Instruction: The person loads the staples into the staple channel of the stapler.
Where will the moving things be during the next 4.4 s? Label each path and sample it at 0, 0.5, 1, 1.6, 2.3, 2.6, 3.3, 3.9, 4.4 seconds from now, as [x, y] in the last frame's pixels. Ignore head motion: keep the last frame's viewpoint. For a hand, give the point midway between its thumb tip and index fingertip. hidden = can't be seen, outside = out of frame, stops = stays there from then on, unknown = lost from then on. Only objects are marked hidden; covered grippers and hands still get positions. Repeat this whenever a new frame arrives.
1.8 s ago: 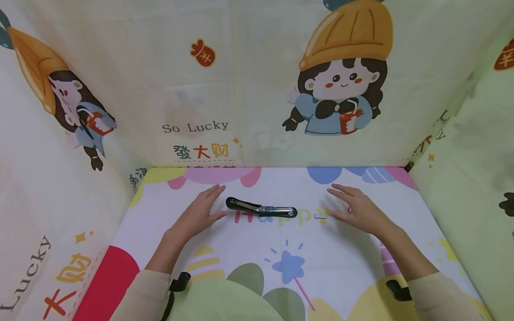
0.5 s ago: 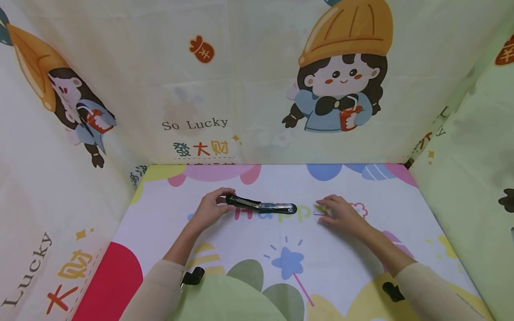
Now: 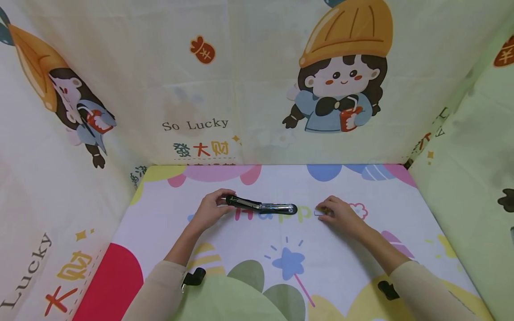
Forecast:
small silver strip of staples: [319, 213] [319, 213] [318, 211] [304, 206] [283, 203] [276, 203] [270, 205] stops
right hand: [319, 215] [320, 216] [319, 214] [307, 209] [282, 206] [277, 205] [270, 208] stops

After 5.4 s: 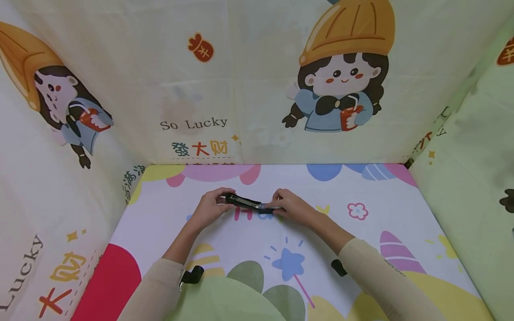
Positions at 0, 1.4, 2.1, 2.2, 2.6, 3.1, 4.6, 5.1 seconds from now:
black stapler: [260, 207] [261, 207] [261, 207] [261, 207] [264, 207] [268, 207] [278, 205] [281, 206]
left hand: [233, 201] [233, 201] [234, 200] [234, 200] [241, 198] [250, 195] [286, 201] [289, 205]
right hand: [269, 212] [287, 210] [293, 212] stops

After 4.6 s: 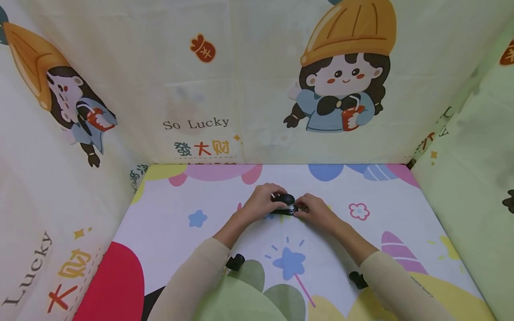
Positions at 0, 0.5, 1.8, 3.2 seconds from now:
left hand: [287, 201] [290, 205] [288, 207] [269, 193]

